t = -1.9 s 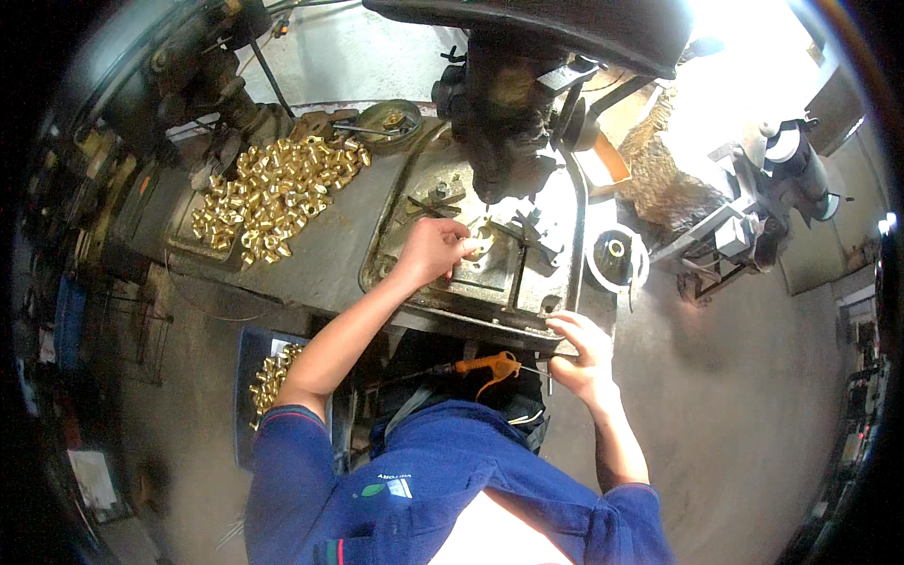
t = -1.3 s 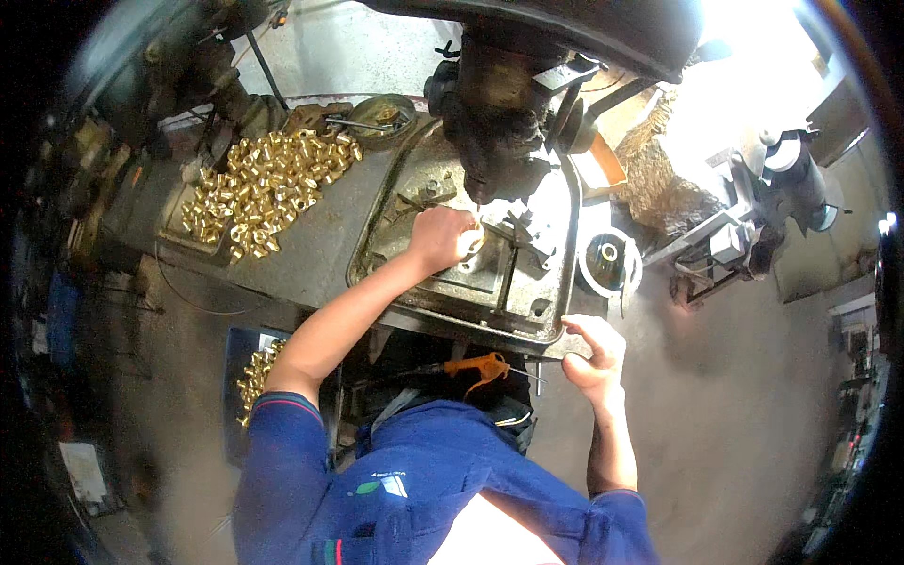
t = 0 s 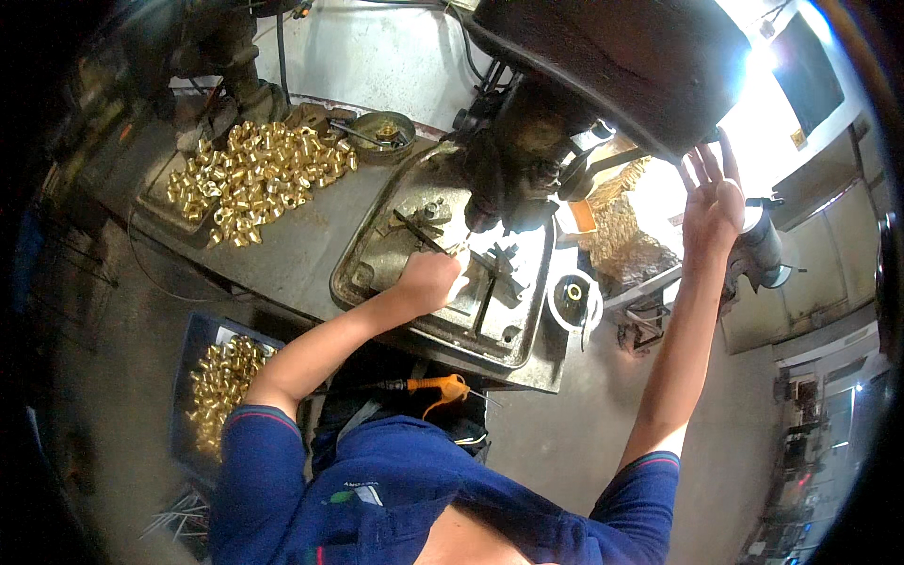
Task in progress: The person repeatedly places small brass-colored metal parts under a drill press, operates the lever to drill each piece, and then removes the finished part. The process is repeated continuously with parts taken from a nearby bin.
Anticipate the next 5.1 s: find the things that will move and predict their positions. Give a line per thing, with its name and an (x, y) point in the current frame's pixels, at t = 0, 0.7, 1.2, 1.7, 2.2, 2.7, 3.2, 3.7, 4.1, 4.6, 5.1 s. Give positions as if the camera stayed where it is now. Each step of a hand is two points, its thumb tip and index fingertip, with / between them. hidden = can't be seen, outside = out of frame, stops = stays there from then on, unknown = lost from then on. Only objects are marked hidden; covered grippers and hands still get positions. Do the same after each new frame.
drill press feed lever: (633, 154) (612, 234) (606, 244) (592, 253) (580, 256) (572, 254) (577, 255) (590, 258) (604, 255) (627, 241) (651, 178)
right hand: (716, 177)/(714, 150) (661, 323)/(660, 303) (640, 353)/(640, 316) (602, 337)/(600, 339) (575, 330)/(573, 343) (553, 337)/(556, 333) (566, 355)/(567, 334) (587, 344)/(589, 335) (589, 340)/(609, 314) (621, 292)/(648, 290) (696, 185)/(710, 181)

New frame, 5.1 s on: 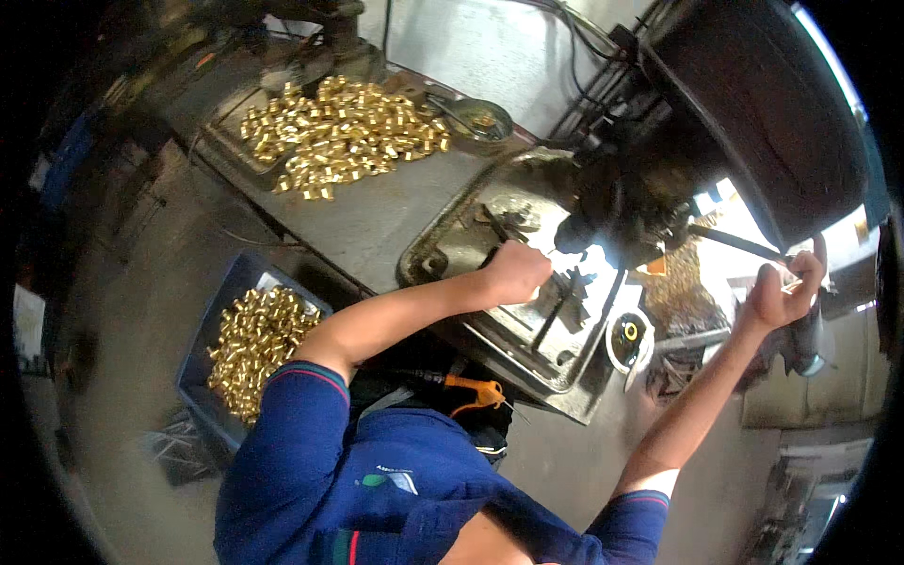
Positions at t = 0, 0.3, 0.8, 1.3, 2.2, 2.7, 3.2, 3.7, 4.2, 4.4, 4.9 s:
drill press feed lever: (740, 244) (730, 215) (722, 212) stops
small brass fitting: hidden hidden hidden hidden (375, 223) (489, 321) (503, 303) (524, 272) (531, 268) stops
left hand: (528, 284)/(527, 278) (518, 285)/(521, 279) (235, 328)/(229, 326) (281, 238)/(290, 223) (365, 218)/(365, 220) (477, 290)/(498, 307) (494, 274)/(506, 289) (526, 276)/(522, 269) (539, 272)/(527, 262) (537, 272)/(523, 262) (516, 284)/(522, 270)
right hand: (776, 264)/(790, 263) (771, 201)/(792, 185) (772, 196)/(791, 182) (780, 203)/(792, 188) (716, 285)/(744, 250) (497, 372)/(508, 310) (527, 406)/(533, 365) (495, 504)/(481, 485) (523, 464)/(515, 441) (541, 459)/(535, 434) (768, 265)/(783, 224)

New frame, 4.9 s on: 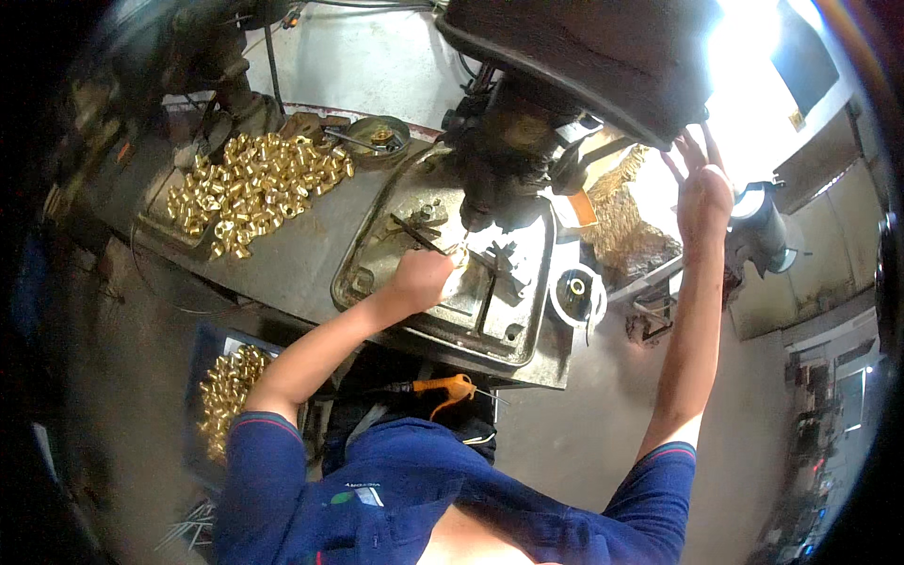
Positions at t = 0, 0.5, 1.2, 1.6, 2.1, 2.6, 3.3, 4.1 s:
drill press feed lever: (619, 144) (626, 182) (591, 239) (584, 247) (576, 249) (569, 250) (576, 249) (598, 241)
left hand: (445, 278)/(447, 263) (443, 285)/(441, 285) (445, 286)/(444, 283) stops
right hand: (685, 176)/(690, 133) (720, 222)/(715, 192) (637, 359)/(632, 321) (614, 333)/(600, 337) (578, 331)/(574, 338) (557, 338)/(558, 323) (585, 354)/(578, 326) (601, 321)/(612, 311)

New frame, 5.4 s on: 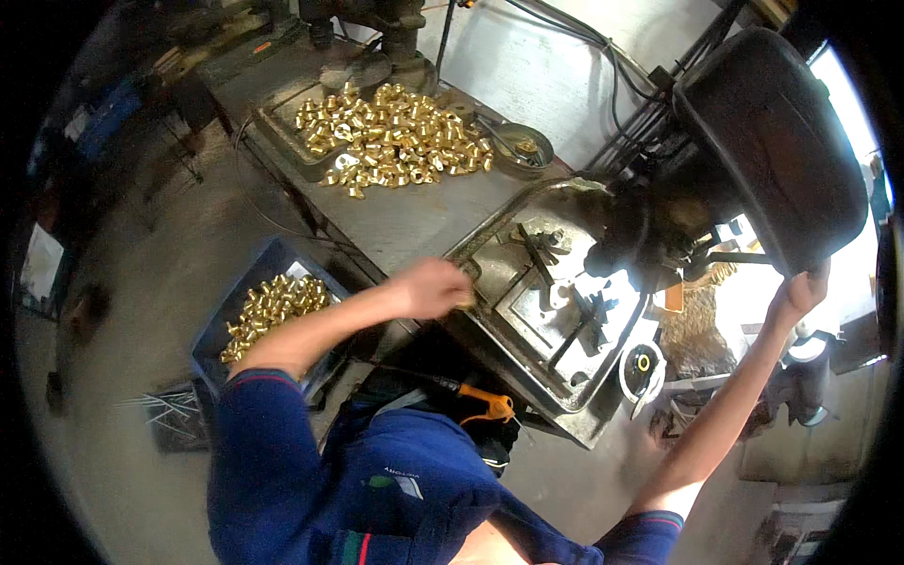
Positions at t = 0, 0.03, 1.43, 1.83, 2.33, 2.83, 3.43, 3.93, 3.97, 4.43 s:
drill press feed lever: (746, 258) (744, 259) (739, 254) (743, 256) (743, 256) (743, 256) (743, 256) (743, 256) (748, 256) (728, 313)
small brass fitting: (465, 299) (436, 296) hidden hidden hidden hidden hidden hidden hidden hidden
small brass fitting: hidden hidden (358, 191) (506, 303) (532, 305) (558, 288) (557, 292) (564, 284) stops
left hand: (470, 297)/(470, 295) (442, 294)/(442, 293) (361, 199)/(358, 191) (488, 280)/(504, 289) (537, 295)/(534, 299) (565, 300)/(558, 289) (565, 297)/(555, 285) (553, 296)/(558, 282) (551, 298)/(556, 285) (538, 309)/(539, 306)
right hand: (797, 245)/(806, 237) (798, 247)/(807, 237) (791, 268)/(806, 243) (531, 380)/(550, 319) (572, 388)/(589, 347) (606, 417)/(613, 388) (645, 414)/(653, 383) (808, 297)/(816, 261) (812, 293)/(817, 257) (752, 401)/(750, 377)

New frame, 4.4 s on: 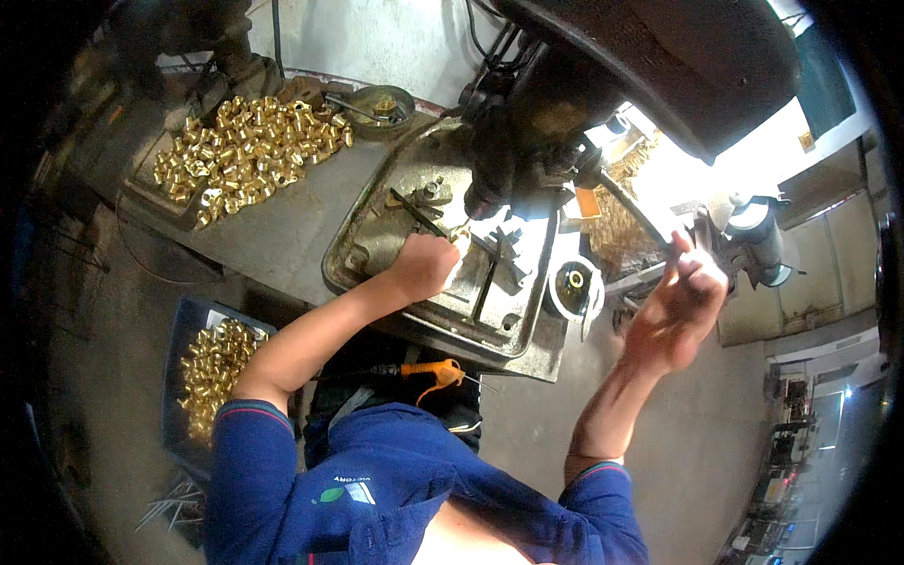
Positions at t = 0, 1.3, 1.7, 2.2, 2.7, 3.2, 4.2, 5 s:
drill press feed lever: (643, 220) (592, 247) (582, 245) (580, 244) (593, 251) (611, 252) (658, 193) (649, 140)
left hand: (444, 266)/(443, 264) (445, 264)/(450, 255) (445, 265)/(452, 253) (442, 266)/(446, 256) (441, 265)/(443, 257) (447, 264)/(445, 257) (454, 258)/(451, 251) (203, 348)/(200, 351)
right hand: (705, 306)/(695, 279) (592, 332)/(582, 325) (565, 336)/(565, 318) (560, 338)/(562, 307) (587, 350)/(589, 313) (600, 344)/(626, 307) (695, 215)/(721, 215) (698, 123)/(712, 109)

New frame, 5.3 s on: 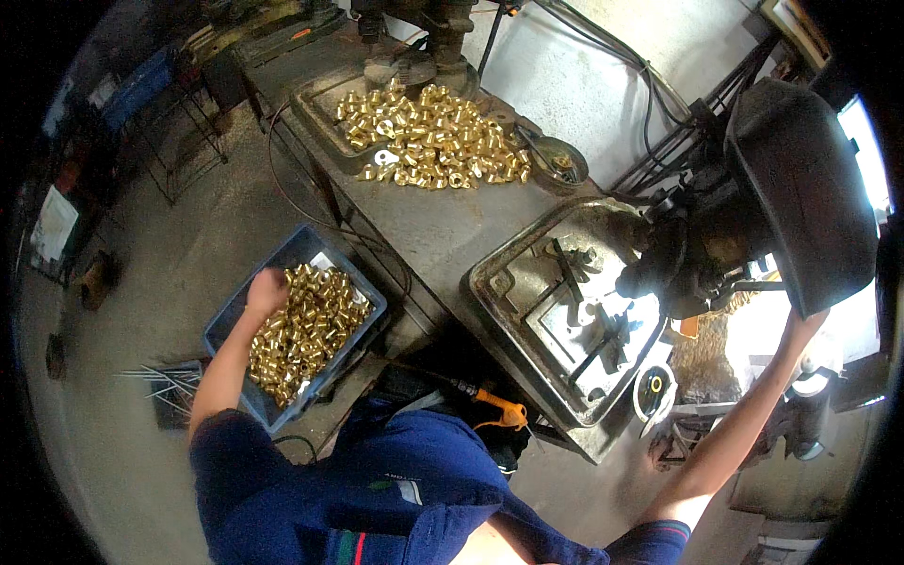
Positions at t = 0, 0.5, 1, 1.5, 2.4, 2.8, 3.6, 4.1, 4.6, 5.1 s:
drill press feed lever: (766, 285) (769, 287) (767, 290) (752, 278) (752, 278) (752, 278) (758, 280) (753, 339) (726, 352) (705, 353)
small brass fitting: hidden (383, 155) (398, 163) (548, 339) (586, 302) (585, 307) (587, 300) stops
left hand: (284, 285)/(283, 282) (372, 165)/(379, 157) (401, 173)/(401, 170) (537, 320)/(552, 331) (585, 309)/(586, 297) (588, 311)/(586, 303) (572, 327)/(569, 315) (565, 320)/(562, 319) stops
right hand: (805, 286)/(815, 277) (802, 290)/(817, 283) (781, 315)/(796, 299) (524, 398)/(571, 339) (489, 497)/(488, 480) (533, 505)/(528, 477) (804, 307)/(812, 280) (779, 410)/(777, 384) (724, 430)/(719, 419) (693, 419)/(682, 425)

